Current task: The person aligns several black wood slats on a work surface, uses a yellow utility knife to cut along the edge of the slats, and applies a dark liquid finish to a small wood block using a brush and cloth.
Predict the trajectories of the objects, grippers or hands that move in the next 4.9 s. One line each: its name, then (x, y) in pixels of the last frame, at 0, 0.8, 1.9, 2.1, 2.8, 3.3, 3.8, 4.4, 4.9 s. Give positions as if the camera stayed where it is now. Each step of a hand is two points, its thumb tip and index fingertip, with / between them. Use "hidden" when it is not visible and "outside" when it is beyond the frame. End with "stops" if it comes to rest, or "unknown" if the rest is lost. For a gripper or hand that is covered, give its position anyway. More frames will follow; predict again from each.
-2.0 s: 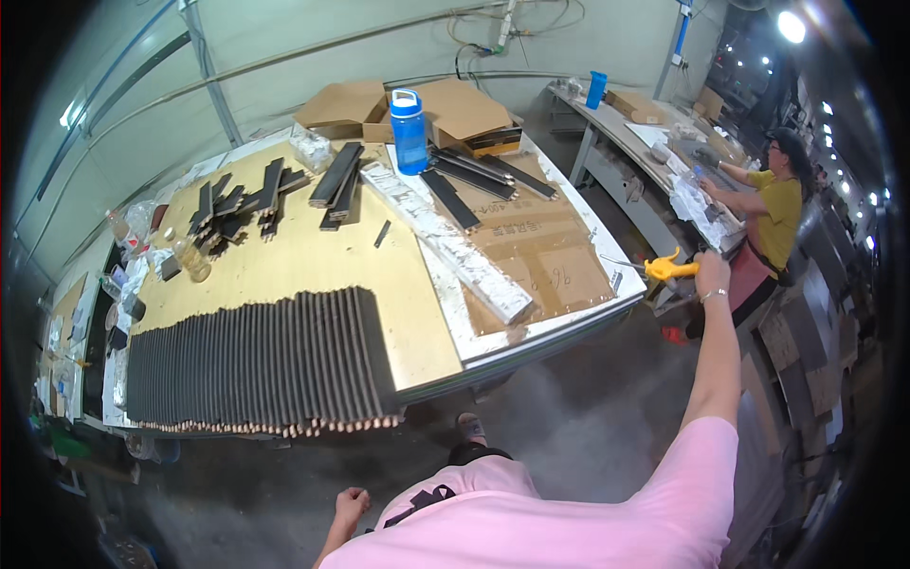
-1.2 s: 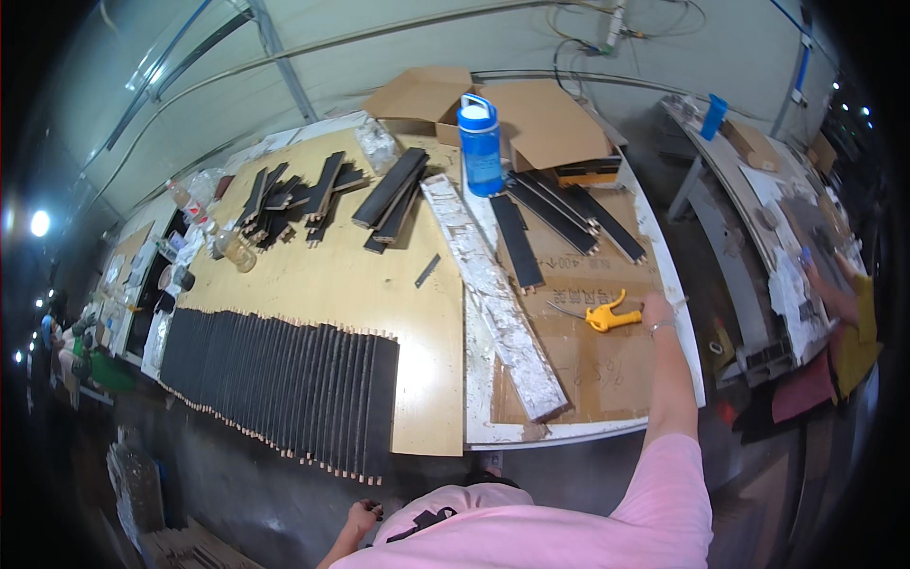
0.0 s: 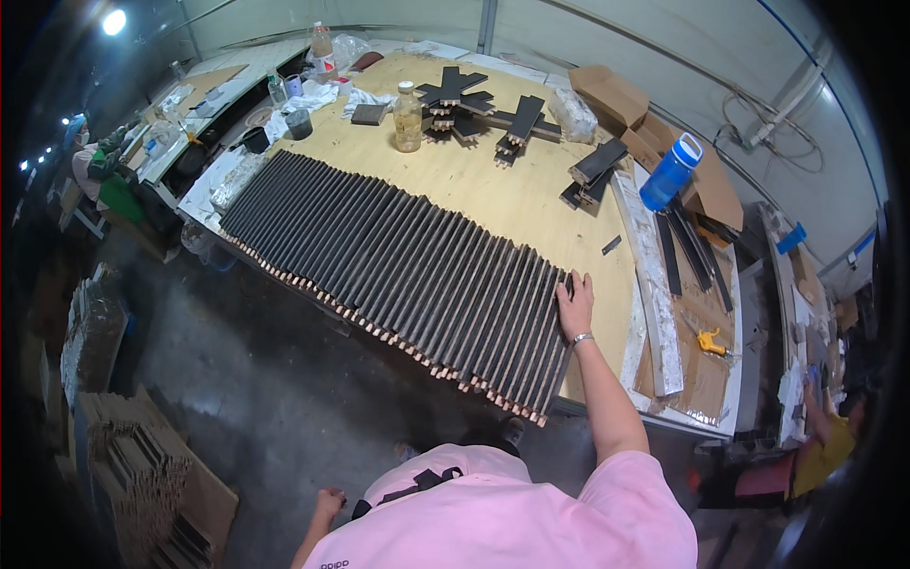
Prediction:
row of black wood slats: (391, 263) (384, 273) (406, 285) (407, 285) (417, 286) stops
left hand: (343, 492)/(343, 494) (475, 400)/(479, 392) (431, 353)/(438, 347) (433, 356)/(436, 347) (454, 375)/(460, 364) (484, 379)/(481, 372) (543, 417)/(514, 400) (551, 414)/(528, 398) (432, 386)/(421, 381)
right hand: (559, 286)/(575, 272) (506, 244)/(512, 234) (502, 244)/(503, 224) (507, 245)/(502, 225) (518, 252)/(506, 230) (540, 264)/(528, 243) (560, 273)/(552, 254) (559, 265)/(551, 253) (526, 232)/(517, 217)

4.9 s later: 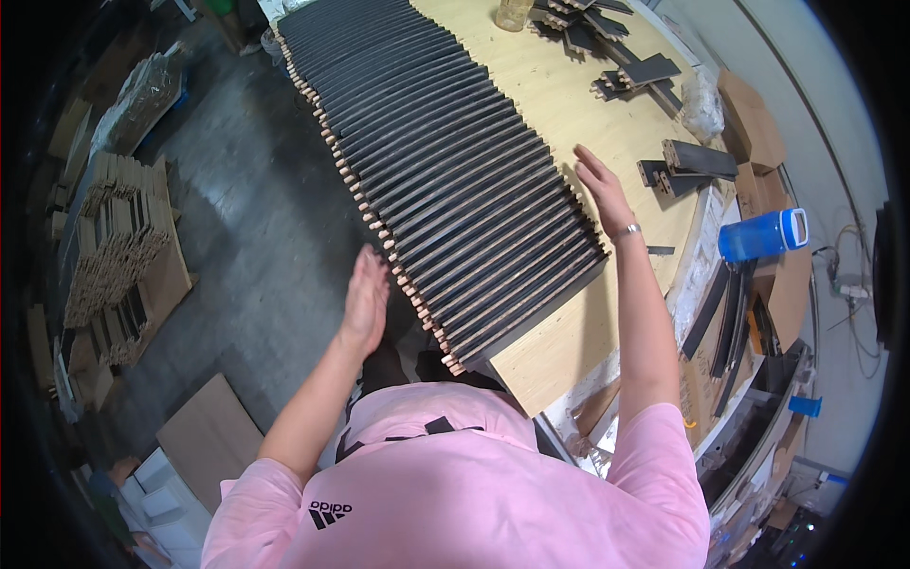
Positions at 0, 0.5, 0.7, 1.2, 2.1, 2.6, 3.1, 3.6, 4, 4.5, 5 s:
row of black wood slats: (424, 154) (415, 131) (413, 131) (406, 112) (395, 94) (384, 88) (382, 88) (374, 77) (368, 68) (356, 29) (356, 29)
left hand: (367, 259)/(372, 251) (341, 192)/(369, 182) (339, 177)/(363, 173) (312, 154)/(330, 159) (331, 122)/(337, 130) (300, 113)/(322, 121) (298, 80)/(308, 91) unknown
right hand: (575, 165)/(578, 148) (522, 142)/(536, 123) (522, 141)/(541, 124) (519, 115)/(537, 97) (476, 79)/(491, 67) (477, 62)/(496, 57) (439, 52)/(464, 35) unknown

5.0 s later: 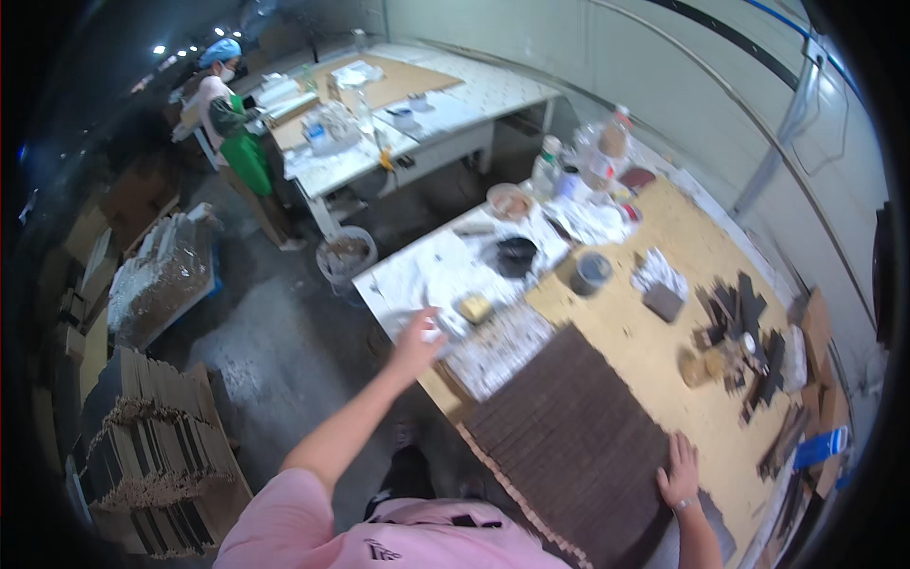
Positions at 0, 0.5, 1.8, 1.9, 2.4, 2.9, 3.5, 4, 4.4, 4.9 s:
black-faced yellow sponge block: (475, 306) (481, 299) (494, 389) hidden hidden hidden (480, 331) (504, 332) (490, 323) (471, 334)
left hand: (443, 337)/(435, 312) (482, 313)/(479, 297) (639, 304)/(634, 296) (657, 340)/(652, 328) (644, 298)/(640, 288) (608, 312)/(611, 298) (492, 288)/(504, 271) (425, 289)/(426, 292) (325, 336)/(327, 339) (314, 403)/(314, 410)
right hand: (659, 474)/(676, 438) (588, 466)/(604, 445) (496, 411)/(498, 384) (511, 410)/(511, 384) (561, 74)/(560, 101) (496, 288)/(496, 283) (496, 346)/(484, 336) (518, 349)/(501, 347) (498, 345)/(490, 348) (486, 348)/(475, 345)

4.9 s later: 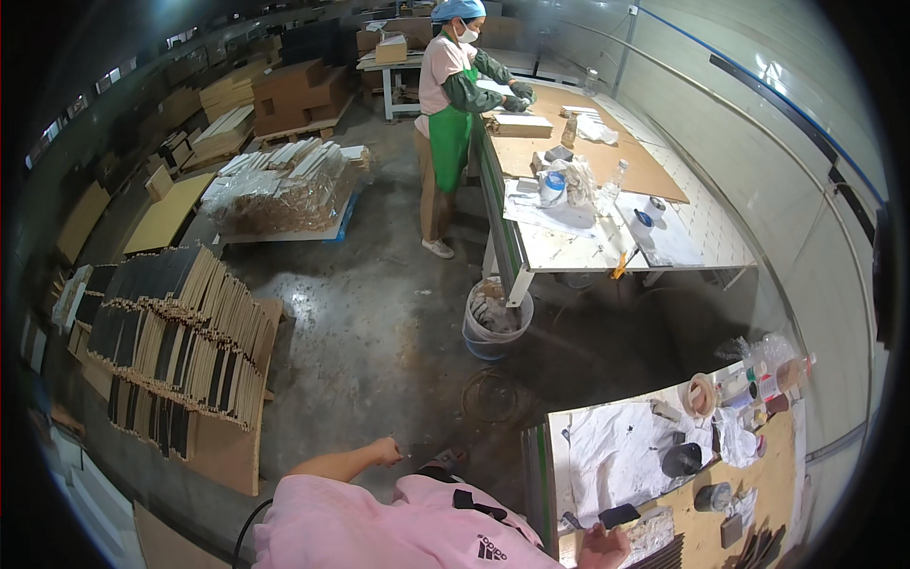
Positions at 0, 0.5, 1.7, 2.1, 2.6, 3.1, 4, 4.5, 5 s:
black-faced yellow sponge block: (620, 516) (624, 514) (630, 467) (616, 485) (625, 494) (649, 495) (669, 491) stops
thin metal spatula: hidden hidden hidden (687, 461) (681, 460) (692, 444) (696, 448) (693, 447) (691, 441)
left hand: (404, 458)/(398, 461) (400, 469)/(394, 472) (601, 410)/(604, 408) (638, 416)/(641, 416) (666, 465)/(669, 454) (683, 438)/(683, 434) (687, 445)/(688, 442) (686, 443)/(687, 439) (685, 430)/(682, 430)
right hand: (622, 532)/(615, 525) (629, 528)/(621, 522) (631, 482)/(629, 473) (613, 493)/(620, 482) (622, 502)/(628, 490) (646, 504)/(651, 492) (671, 507)/(662, 503) (671, 505)/(667, 497) (671, 503)/(665, 490)

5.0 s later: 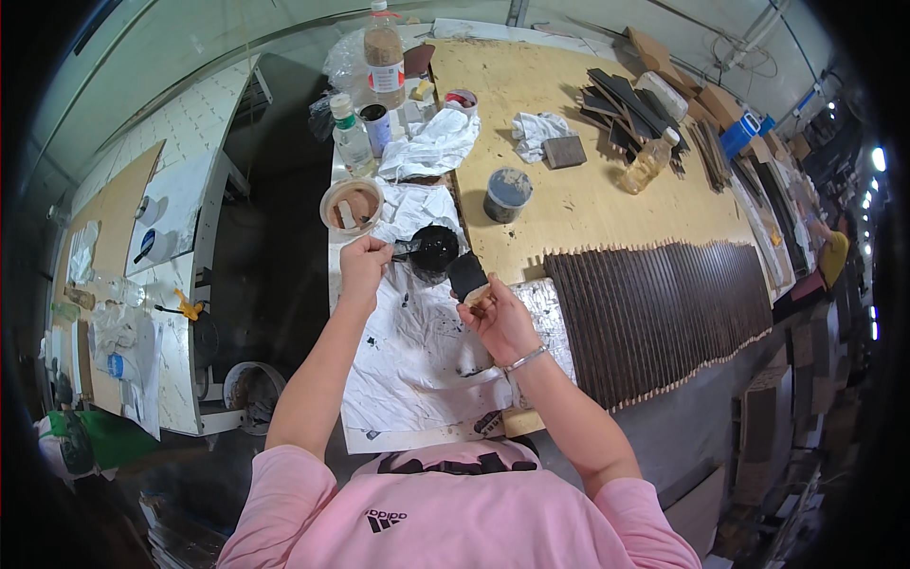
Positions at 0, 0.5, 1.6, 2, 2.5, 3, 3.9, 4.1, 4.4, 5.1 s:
thin metal spatula: (407, 248) (426, 267) (431, 273) (417, 271) (432, 272) (434, 274) (435, 281) (421, 267) stops
left hand: (391, 246)/(390, 252) (413, 273)/(413, 276) (421, 280)/(420, 277) (413, 292)/(410, 291) (421, 281)/(419, 285) (423, 283)/(420, 286) (422, 283)/(420, 285) (420, 283)/(418, 285) (423, 284)/(421, 289) (411, 275)/(411, 276)
right hand: (494, 278)/(472, 286) (479, 264)/(464, 272) (479, 265)/(469, 275) (482, 264)/(476, 270) (483, 273)/(471, 279) (486, 275)/(474, 282) (481, 279)/(475, 279) (482, 275)/(474, 278) (482, 275)/(478, 281) (485, 283)/(479, 285)

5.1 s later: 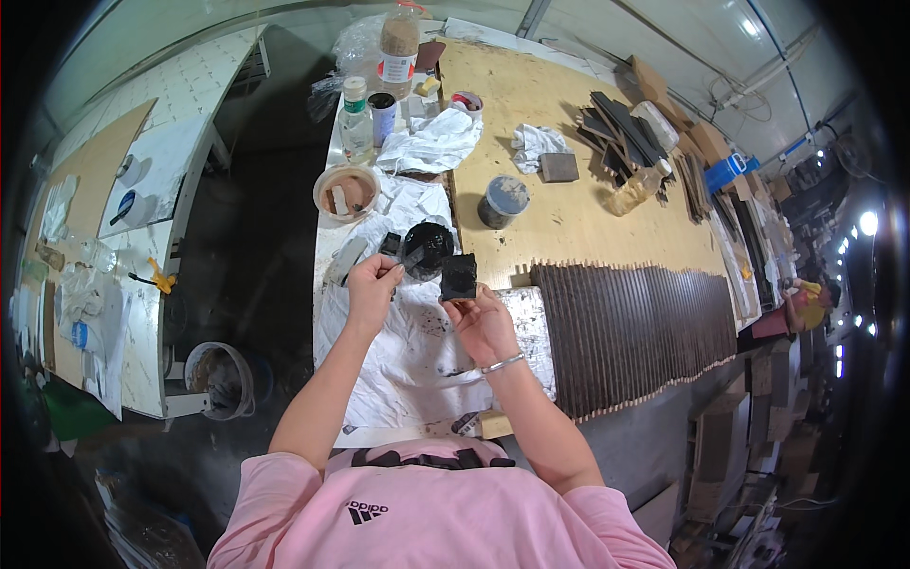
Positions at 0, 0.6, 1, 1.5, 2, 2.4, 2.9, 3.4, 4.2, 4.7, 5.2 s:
black-faced yellow sponge block: (458, 277) (474, 287) (475, 284) (464, 296) (385, 318) (519, 343) (675, 362) (709, 328) (701, 307) (720, 329) (723, 332)
thin metal spatula: (411, 259) (429, 254) (422, 261) hidden hidden hidden hidden hidden hidden hidden hidden
left hand: (401, 269)/(401, 270) (415, 260)/(409, 257) (410, 271)/(399, 265) (448, 316)/(464, 299) (368, 336)/(386, 333) (498, 353)/(517, 342) (671, 357)/(674, 361) (707, 320)/(709, 328) (701, 306)/(700, 306) (723, 331)/(720, 329) (724, 335)/(722, 332)
right hand: (475, 285)/(469, 287) (487, 294)/(469, 284) (493, 294)/(469, 289) (483, 304)/(467, 300) (423, 357)/(404, 362) (567, 406)/(552, 406) (653, 483)/(651, 482) (699, 428)/(698, 427) (733, 322)/(739, 315) (733, 307)/(740, 296) (730, 310)/(735, 299)

